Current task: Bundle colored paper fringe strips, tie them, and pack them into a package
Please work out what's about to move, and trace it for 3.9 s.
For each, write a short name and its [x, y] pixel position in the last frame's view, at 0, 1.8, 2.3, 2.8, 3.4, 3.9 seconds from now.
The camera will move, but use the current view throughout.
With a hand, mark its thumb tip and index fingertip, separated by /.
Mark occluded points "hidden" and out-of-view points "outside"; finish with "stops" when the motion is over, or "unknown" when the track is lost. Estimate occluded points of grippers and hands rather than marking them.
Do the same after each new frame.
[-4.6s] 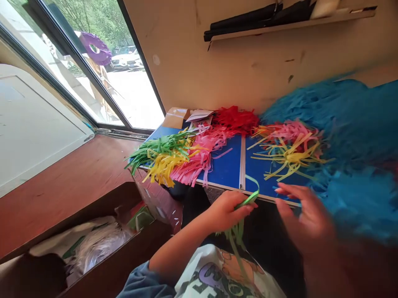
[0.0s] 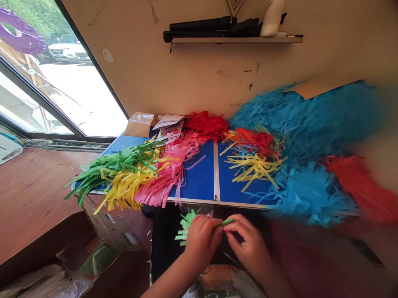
bundle of colored paper fringe strips: [202, 228] [205, 245] [205, 246] [217, 235] [215, 245] [221, 243]
pink paper fringe strip: hidden [206, 248] [205, 249] [217, 238] hidden hidden
yellow paper fringe strip: [255, 168] [259, 155] [309, 154] [234, 263] [217, 253] [221, 251]
left hand: [219, 225]/[221, 223] [203, 222]/[205, 225] [205, 218]/[207, 221] [216, 215]/[219, 215] [221, 220]/[224, 218] [228, 224]/[229, 221]
right hand: [229, 230]/[225, 233] [276, 153]/[277, 152] [279, 175]/[276, 166] [243, 257]/[242, 269] [224, 223]/[223, 222] [229, 220]/[233, 218]

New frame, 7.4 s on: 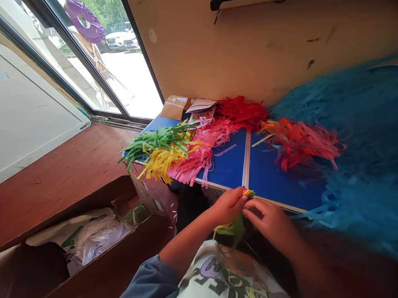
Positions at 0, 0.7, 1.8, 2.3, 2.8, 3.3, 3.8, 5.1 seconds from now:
bundle of colored paper fringe strips: [233, 223] [239, 224] [233, 220] [222, 213] [215, 213] [231, 229] [231, 223] [220, 217]
light green paper fringe strip: [235, 228] [241, 227] [246, 224] [231, 214] [221, 213] hidden hidden hidden
dark red paper fringe strip: [292, 153] [292, 153] [293, 155] [287, 187] [274, 260] [227, 237] [228, 233] [221, 228]
blue paper fringe strip: [287, 150] [287, 150] [287, 150] [287, 150] [287, 150] [287, 150] [287, 150] outside
left hand: [249, 195]/[246, 204] [257, 212]/[253, 205] [238, 203]/[235, 205] [222, 196]/[220, 195] [222, 194]/[221, 195] [246, 206]/[245, 206] [243, 209]/[245, 202] [226, 195]/[224, 195]
right hand: [245, 209]/[242, 212] [252, 202]/[251, 206] [308, 159]/[309, 160] unknown

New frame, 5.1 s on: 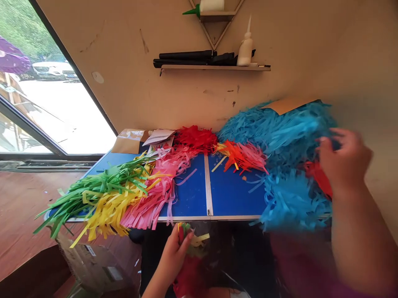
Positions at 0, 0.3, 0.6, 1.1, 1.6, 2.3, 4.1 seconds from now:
bundle of colored paper fringe strips: [188, 261] [189, 264] [196, 260] [204, 277] [209, 274] [195, 259] [197, 266]
dark red paper fringe strip: [188, 277] [188, 279] [192, 276] [194, 282] [196, 288] hidden [189, 285]
blue paper fringe strip: [298, 131] [219, 242] outside [212, 296] [212, 289] [199, 268] [204, 270]
yellow paper fringe strip: [221, 151] [221, 151] [221, 151] [221, 151] [221, 151] [222, 152] outside
left hand: [191, 231]/[190, 231] [192, 228]/[194, 228] [204, 225]/[200, 231] [213, 238]/[213, 237] [221, 246]/[219, 242] [201, 232]/[198, 217] [208, 233]/[206, 229]
right hand: [326, 135]/[331, 129] [248, 255]/[248, 266] [220, 278]/[217, 282] [211, 245]/[210, 240] [232, 206]/[237, 211] [233, 168]/[237, 167] [236, 267]/[223, 271]

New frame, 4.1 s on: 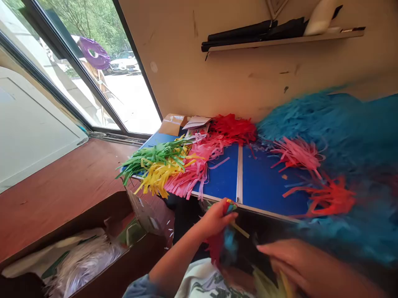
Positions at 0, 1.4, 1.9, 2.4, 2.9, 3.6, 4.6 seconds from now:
bundle of colored paper fringe strips: [224, 236] [244, 253] [247, 253] [239, 239] [234, 234] [231, 236] [241, 239]
dark red paper fringe strip: [215, 247] [227, 250] [225, 245] [223, 241] [219, 237] [215, 239] [227, 246]
blue paper fringe strip: [229, 242] [238, 254] [240, 252] [236, 239] [231, 229] [227, 231] [240, 235]
yellow paper fringe strip: [271, 283] [257, 264] [259, 259] [255, 245] [249, 240] [246, 245] [257, 246]
orange paper fringe strip: [330, 199] [330, 199] [330, 199] [337, 193] [331, 194] [332, 193] [323, 241]
left hand: [237, 214]/[235, 210] [256, 242]/[254, 211] [252, 237]/[256, 211] [246, 219]/[244, 212] [238, 209]/[236, 205] [235, 212]/[232, 209] [245, 215]/[241, 213]
right hand: [265, 250]/[250, 248] [251, 211]/[242, 214] [255, 210]/[245, 211] [327, 199]/[322, 195] [369, 205]/[362, 202] [335, 206]/[321, 202] [287, 240]/[287, 245]

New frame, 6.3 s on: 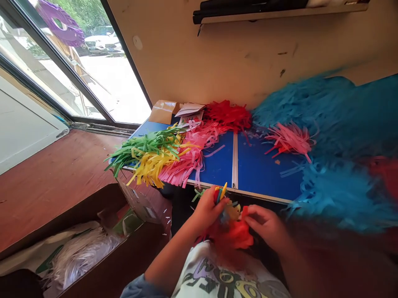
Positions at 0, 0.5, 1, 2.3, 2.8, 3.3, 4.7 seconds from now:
bundle of colored paper fringe strips: [221, 215] [226, 236] [228, 234] [215, 217] [221, 229] [229, 223] [236, 239]
orange paper fringe strip: [238, 235] [228, 243] [229, 241] [218, 224] [222, 237] [232, 229] hidden
red paper fringe strip: [283, 147] [283, 147] [283, 147] [277, 130] [277, 167] [278, 274] [242, 250]
left hand: [225, 197]/[223, 196] [242, 221]/[233, 196] [239, 223]/[241, 198] [211, 208]/[218, 197] [215, 216]/[222, 204] [223, 212]/[229, 199] [243, 223]/[238, 210]
right hand: [243, 215]/[241, 219] [230, 206]/[228, 206] [235, 208]/[235, 209] [283, 129]/[282, 132] unknown

